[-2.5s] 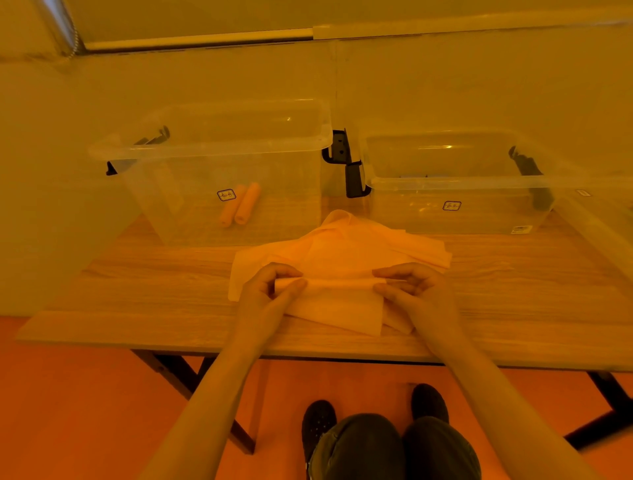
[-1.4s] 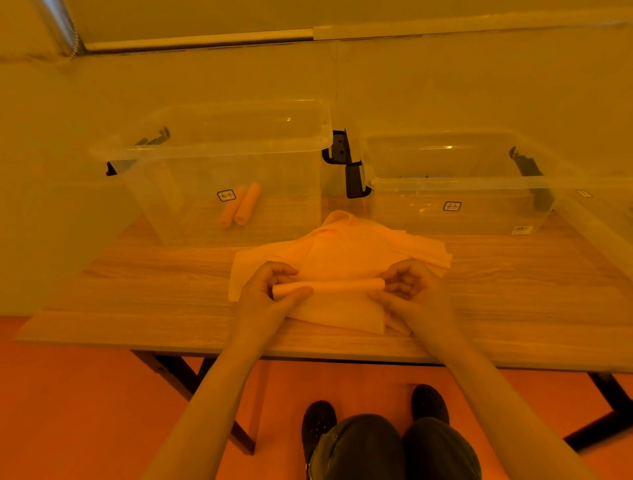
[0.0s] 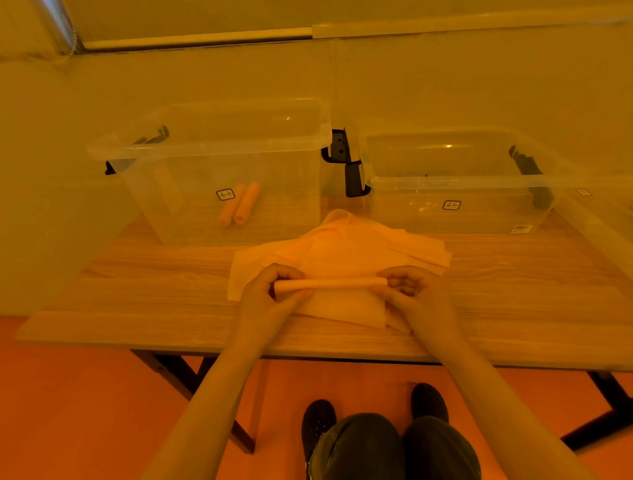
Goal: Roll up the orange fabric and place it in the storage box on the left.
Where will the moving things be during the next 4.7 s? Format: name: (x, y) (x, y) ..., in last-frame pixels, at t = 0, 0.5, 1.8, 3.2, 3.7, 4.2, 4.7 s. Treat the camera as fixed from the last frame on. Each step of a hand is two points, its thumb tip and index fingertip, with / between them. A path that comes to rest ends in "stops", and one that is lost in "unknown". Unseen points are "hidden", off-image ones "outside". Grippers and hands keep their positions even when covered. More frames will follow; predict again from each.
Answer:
left hand: (309, 289)/(302, 279) (310, 287)/(306, 273) (307, 286)/(300, 272) (311, 290)/(309, 275) (313, 284)/(310, 274) (309, 286)/(306, 273) (304, 283)/(304, 266)
right hand: (371, 287)/(377, 275) (377, 282)/(376, 275) (376, 279)/(378, 269) (371, 290)/(374, 276) (375, 287)/(376, 274) (378, 279)/(376, 268) (380, 276)/(375, 271)

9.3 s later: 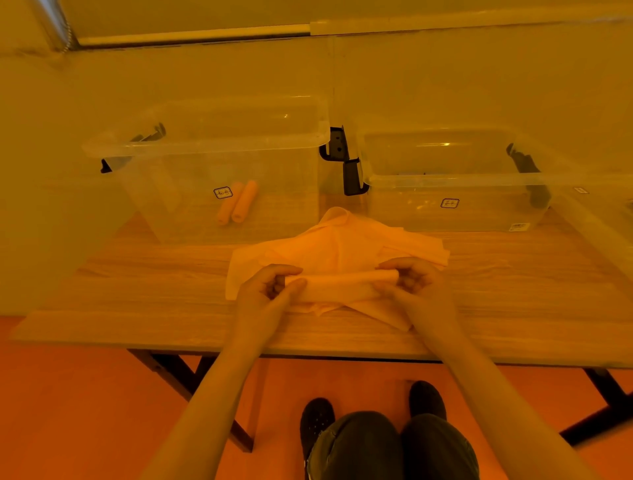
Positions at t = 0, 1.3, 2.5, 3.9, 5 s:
orange fabric strip: (341, 280) (344, 279) (343, 245) stops
left hand: (302, 278)/(302, 267) (310, 289)/(309, 272) (316, 249)/(308, 232) stops
right hand: (375, 284)/(380, 266) (379, 276)/(376, 262) (379, 242)/(383, 230) (377, 249)/(379, 238) (380, 244)/(381, 236)

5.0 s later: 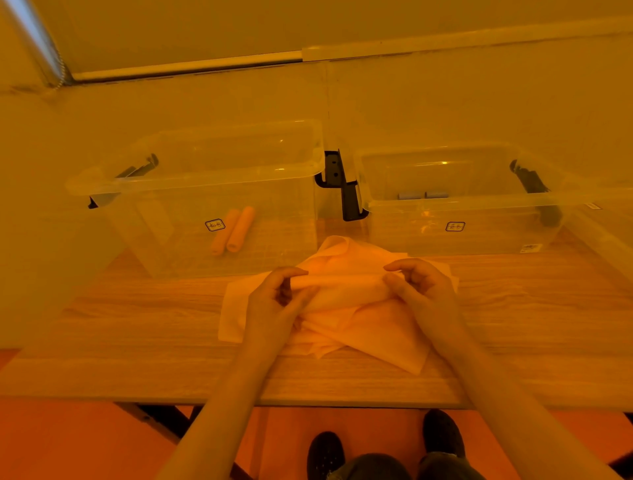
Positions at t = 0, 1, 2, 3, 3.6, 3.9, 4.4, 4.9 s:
orange fabric strip: (345, 283) (343, 285) (352, 286) (345, 278) (340, 208) (346, 255) (348, 288) (341, 291)
left hand: (312, 285)/(306, 272) (309, 284)/(302, 273) (315, 289)/(314, 283) (308, 275)/(304, 259) (294, 205)/(289, 183) (305, 252)/(303, 232) (310, 285)/(306, 270) (303, 286)/(298, 265)
right hand: (385, 276)/(385, 268) (380, 279)/(382, 268) (382, 282)/(387, 267) (380, 276)/(382, 257) (397, 191)/(391, 175) (384, 258)/(386, 235) (385, 283)/(394, 268) (382, 289)/(385, 276)

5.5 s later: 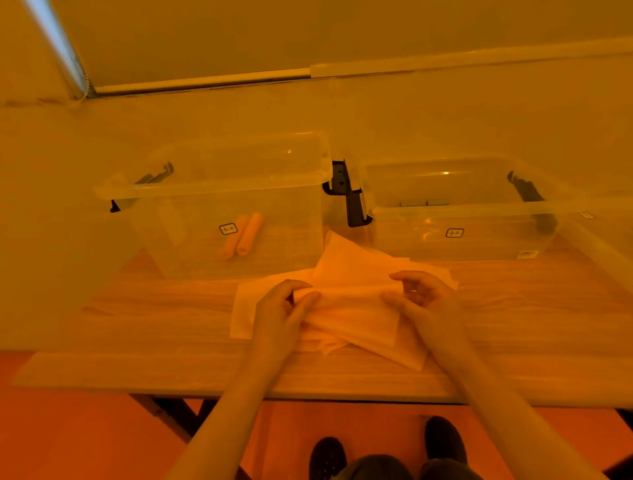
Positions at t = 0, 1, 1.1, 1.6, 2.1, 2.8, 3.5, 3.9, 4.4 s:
left hand: (315, 292)/(316, 290) (316, 296)/(316, 277) (317, 296)/(317, 279) (319, 300)/(317, 275) (319, 296)/(316, 279) (322, 298)/(320, 284) (320, 297)/(318, 281) stops

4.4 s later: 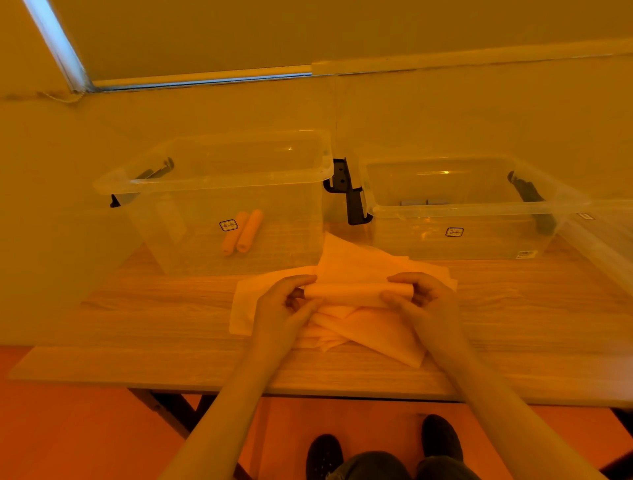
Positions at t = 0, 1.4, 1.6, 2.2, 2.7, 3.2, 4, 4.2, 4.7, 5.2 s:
orange fabric strip: (358, 292) (352, 293) (352, 293) (354, 290) (352, 294) (354, 292) (370, 217) (372, 210) (375, 199) (368, 193)
left hand: (318, 299)/(316, 276) (307, 285)/(309, 277) (306, 285)/(308, 277) (314, 286)/(315, 280) (319, 292)/(317, 283) (320, 294)/(320, 284) (330, 216)/(329, 196) (327, 205)/(326, 194) (333, 197)/(334, 171) (325, 187)/(324, 165)
right hand: (385, 293)/(389, 277) (380, 297)/(383, 280) (379, 302)/(384, 283) (385, 294)/(390, 273) (382, 298)/(387, 278) (383, 294)/(389, 275) (405, 214)/(404, 198) (409, 214)/(411, 188) (415, 194)/(421, 176) (414, 187)/(415, 164)

